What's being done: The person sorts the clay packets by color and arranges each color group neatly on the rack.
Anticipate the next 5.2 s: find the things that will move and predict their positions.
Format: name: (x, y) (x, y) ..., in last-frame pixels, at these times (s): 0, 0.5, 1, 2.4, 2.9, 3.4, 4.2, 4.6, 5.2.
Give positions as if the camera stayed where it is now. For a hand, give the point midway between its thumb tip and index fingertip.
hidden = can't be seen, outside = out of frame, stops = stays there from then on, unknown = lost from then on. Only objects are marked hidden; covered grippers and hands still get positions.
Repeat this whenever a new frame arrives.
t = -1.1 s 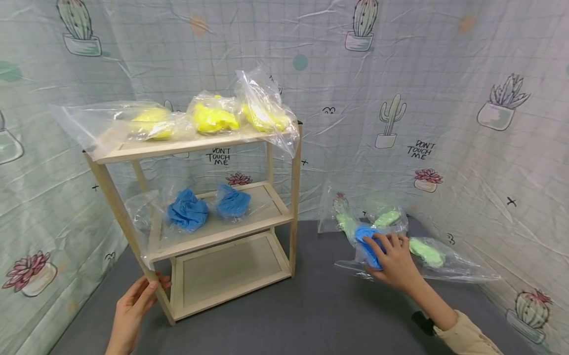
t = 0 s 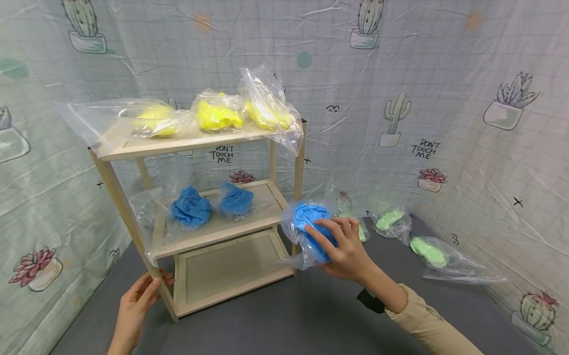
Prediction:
blue clay packet: (312, 229) (276, 206) (262, 172) (262, 192) (263, 194) (267, 196) stops
right hand: (307, 242) (270, 218) (253, 181) (251, 203) (252, 211) (256, 211) (307, 244) (340, 245) (352, 234)

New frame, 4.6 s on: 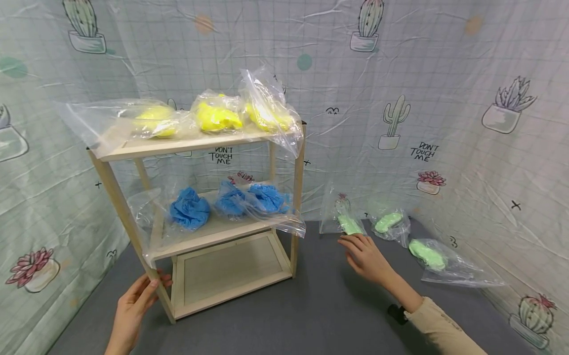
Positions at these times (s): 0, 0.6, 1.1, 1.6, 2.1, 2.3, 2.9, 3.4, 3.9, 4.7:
green clay packet: (350, 226) (350, 226) (350, 226) (345, 227) (347, 227) (348, 228) (348, 230) (351, 235) (351, 243) (354, 258)
right hand: (339, 247) (351, 235) (347, 228) (346, 231) (348, 236) (350, 237) (350, 238) (348, 241) (349, 247) (356, 267)

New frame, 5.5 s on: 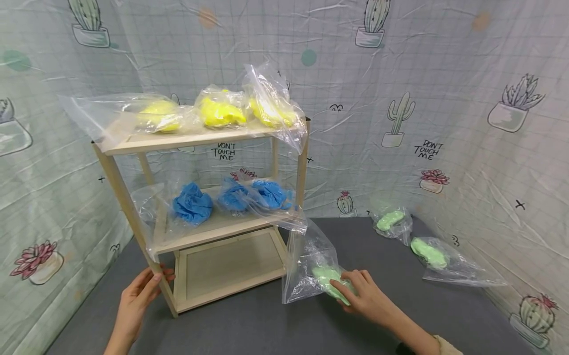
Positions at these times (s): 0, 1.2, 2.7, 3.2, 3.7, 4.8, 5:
green clay packet: (331, 283) (258, 272) (254, 266) (241, 267) (217, 272) (199, 274) (200, 274)
right hand: (332, 292) (253, 285) (259, 276) (244, 277) (216, 285) (205, 285) (218, 284)

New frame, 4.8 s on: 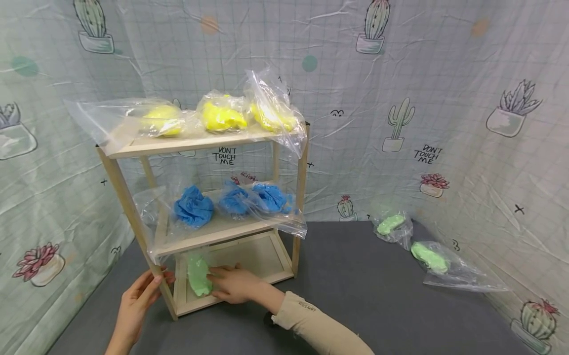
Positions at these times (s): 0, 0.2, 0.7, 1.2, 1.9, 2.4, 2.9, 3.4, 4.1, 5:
green clay packet: (430, 258) (430, 258) (430, 258) (430, 258) (430, 258) (428, 257) (428, 257) (426, 257) (425, 262) (405, 263)
right hand: (205, 288) (218, 287) (282, 276) (349, 255) (427, 258) (428, 257) (429, 259) (428, 262) (428, 269) (411, 268)

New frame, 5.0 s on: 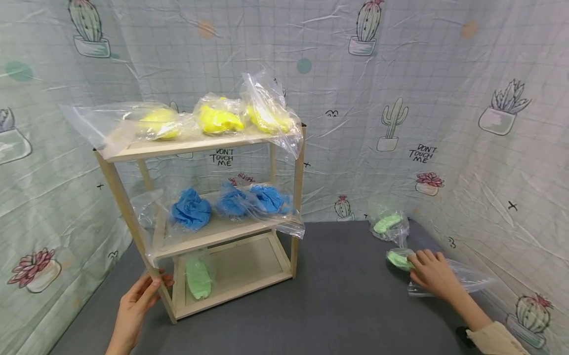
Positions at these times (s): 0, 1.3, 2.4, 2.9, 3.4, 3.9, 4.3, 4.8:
green clay packet: (402, 261) (324, 273) (251, 267) (241, 266) (239, 268) (243, 271) (242, 271) (239, 264)
right hand: (409, 266) (332, 278) (257, 272) (243, 267) (240, 280) (254, 278) (257, 286) (241, 290)

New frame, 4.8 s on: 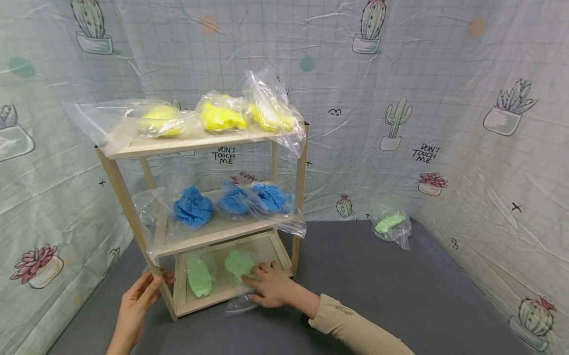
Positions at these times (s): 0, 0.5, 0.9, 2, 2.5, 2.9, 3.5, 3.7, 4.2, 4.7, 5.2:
green clay packet: (389, 224) (389, 224) (389, 224) (389, 224) (389, 224) (389, 224) (389, 224) (389, 223) (390, 224) (388, 234) (389, 240)
right hand: (242, 289) (226, 289) (223, 288) (291, 277) (354, 253) (376, 242) (383, 230) (380, 229) (378, 232) (376, 241) (387, 241)

